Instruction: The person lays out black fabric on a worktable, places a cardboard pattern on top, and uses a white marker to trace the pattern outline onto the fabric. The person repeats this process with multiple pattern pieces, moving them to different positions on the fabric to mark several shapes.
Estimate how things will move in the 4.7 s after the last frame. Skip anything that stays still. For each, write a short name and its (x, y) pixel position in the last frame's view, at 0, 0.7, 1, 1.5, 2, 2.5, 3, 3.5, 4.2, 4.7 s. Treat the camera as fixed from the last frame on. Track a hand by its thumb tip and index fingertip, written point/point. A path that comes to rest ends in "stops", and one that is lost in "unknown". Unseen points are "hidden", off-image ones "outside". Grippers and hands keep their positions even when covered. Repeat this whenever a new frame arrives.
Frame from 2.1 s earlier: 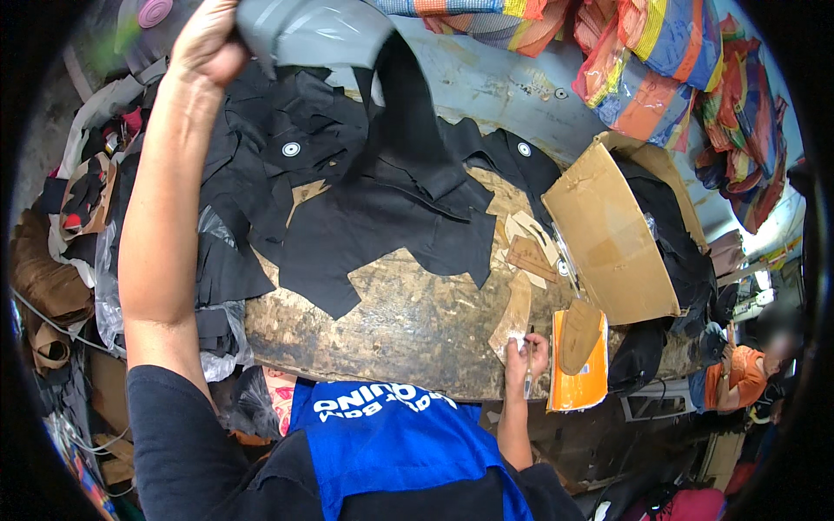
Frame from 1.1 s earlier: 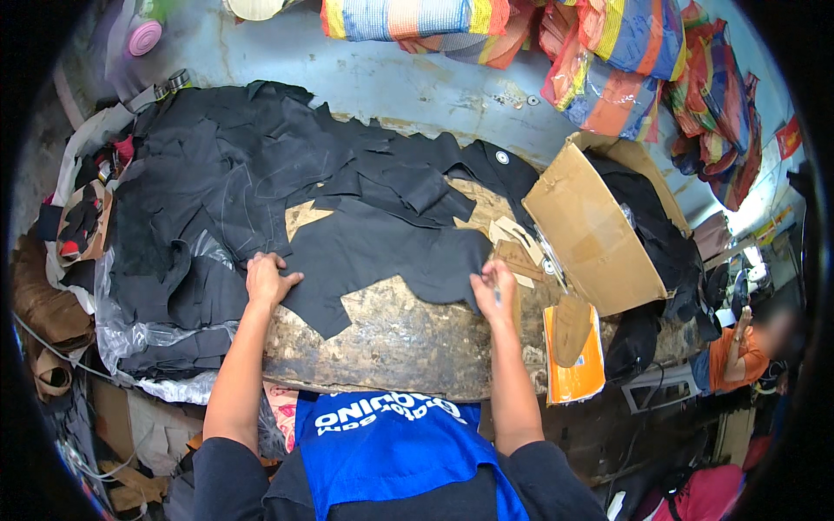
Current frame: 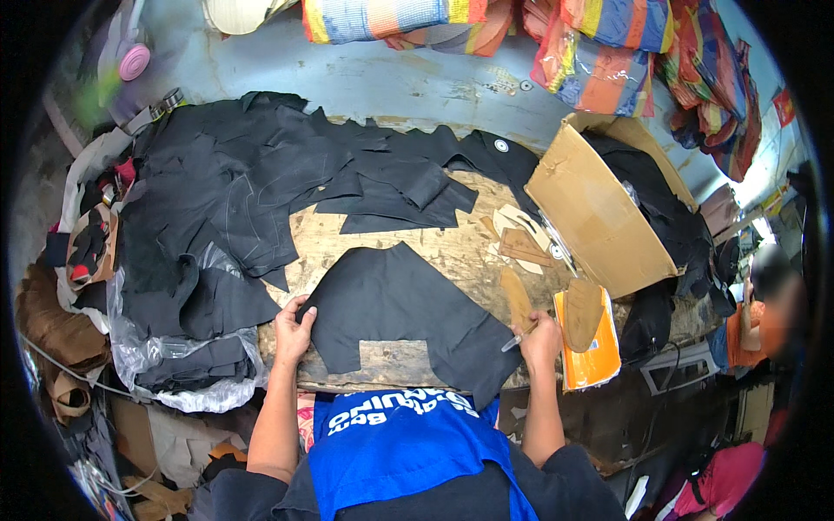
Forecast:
black fabric piece with a square notch: (397, 302) (386, 307) (394, 325) (405, 309) (379, 316) (356, 301) stops
curved cardboard pattern: (517, 302) (444, 289) (388, 303) (377, 278) (371, 283) (376, 263) (359, 282) (367, 255) (355, 279) (352, 279)
marking pen: (517, 339) (490, 325) (460, 324) (428, 312) (421, 289) (447, 271) (414, 271) (421, 271) (411, 280) (409, 282)
left hand: (314, 311)/(312, 300) (317, 314)/(312, 297) (328, 325)/(319, 312) (410, 325)/(390, 295) (326, 318)/(304, 308) (325, 293)/(311, 278) (394, 326)/(369, 293) (385, 328)/(377, 310) (405, 326)/(375, 292) unknown
right hand: (517, 330)/(533, 321) (470, 305)/(477, 292) (438, 307)/(450, 296) (415, 296)/(421, 287) (410, 287)/(408, 259) (420, 255)/(424, 244) (402, 262)/(402, 251) (397, 255)/(399, 253) (391, 273)/(398, 257) (390, 273)/(395, 259)

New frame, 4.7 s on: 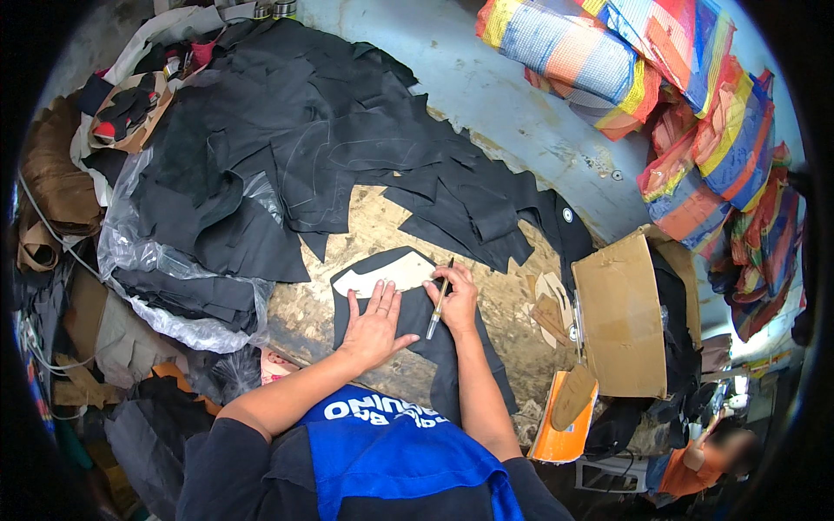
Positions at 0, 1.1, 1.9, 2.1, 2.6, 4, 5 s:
curved cardboard pattern: (386, 275) (384, 275) (410, 272) (412, 270) (382, 277) (404, 272) (400, 273)
marking pen: (439, 302) (449, 265) (380, 254) (383, 251) (433, 228) (368, 282) (495, 305)
right hand: (425, 285)/(437, 276) (414, 261)/(411, 254) (351, 268)/(356, 266) (356, 260)/(358, 259) (408, 243)/(411, 243) (341, 288)/(344, 287) (474, 285)/(469, 282)

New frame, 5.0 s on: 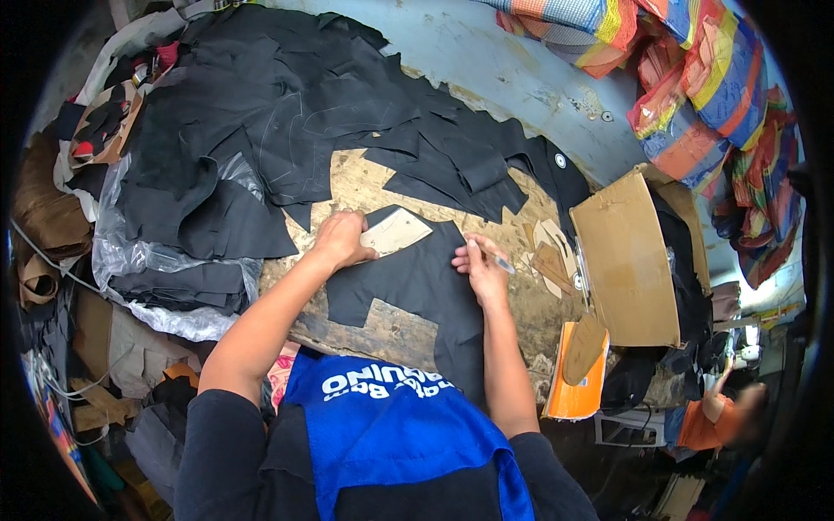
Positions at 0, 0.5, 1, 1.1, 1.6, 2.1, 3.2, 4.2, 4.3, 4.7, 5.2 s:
curved cardboard pattern: (391, 234) (416, 270) (409, 265) (409, 264) (410, 264) (408, 263) (407, 264) (415, 264) (416, 264) (425, 259) (429, 260)
marking pen: (493, 258) (490, 283) (470, 278) (468, 277) (483, 269) (415, 269) (475, 221) (454, 275) (434, 276) (422, 264) (489, 274)
left hand: (372, 253)/(360, 233) (438, 346)/(441, 313) (443, 346)/(435, 290) unknown
right hand: (468, 238)/(464, 236) (456, 258)/(471, 242) (445, 256)/(467, 239) (445, 256)/(468, 240) (462, 240)/(465, 231) (390, 288)/(395, 284) (441, 230)/(447, 236) (412, 278)/(413, 286) (395, 280)/(398, 287) (392, 273)/(399, 281) (468, 264)/(463, 273)

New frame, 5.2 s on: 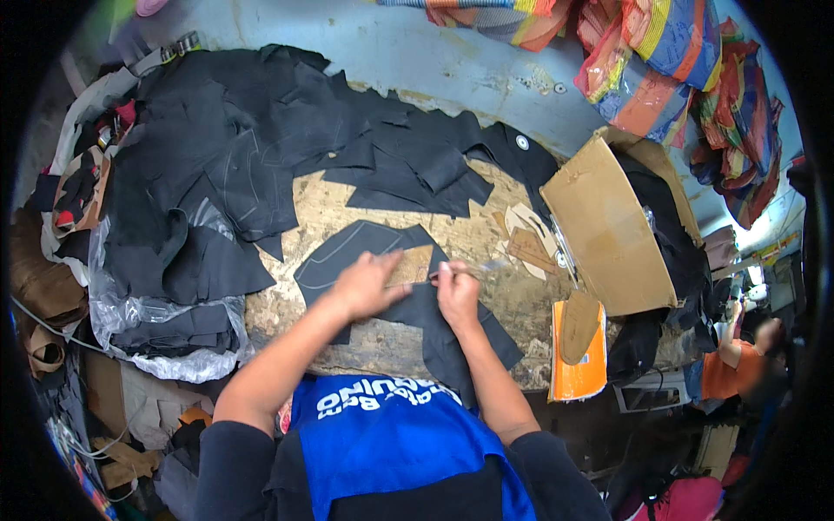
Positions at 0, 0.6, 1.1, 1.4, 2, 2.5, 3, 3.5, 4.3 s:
black fabric piece with a square notch: (420, 305) (420, 305) (420, 305) (420, 305) (420, 305) (420, 305) (420, 305) (433, 297) (419, 272)
curved cardboard pattern: (404, 267) (369, 321) (372, 323) (372, 322) (366, 322) (362, 321) (361, 324) (544, 300) (580, 331)
marking pen: (467, 270) (433, 261) (424, 265) (425, 264) (401, 259) (395, 264) (394, 337) (552, 366) (491, 332)
left hand: (407, 291)/(398, 262) (385, 356)/(381, 333) (387, 357)/(381, 334) (387, 358)/(381, 334) (387, 358)/(382, 334) (385, 357)/(379, 335) (375, 352)/(371, 331) (301, 306)/(289, 279) (281, 269)/(269, 279)
right hand: (443, 264)/(441, 273) (395, 256)/(397, 255) (390, 265)/(392, 265) (392, 264)/(394, 265) (367, 261)/(369, 261) (365, 261)/(367, 259) (389, 330)/(389, 316) (550, 335)/(563, 330) (484, 315)/(493, 311)

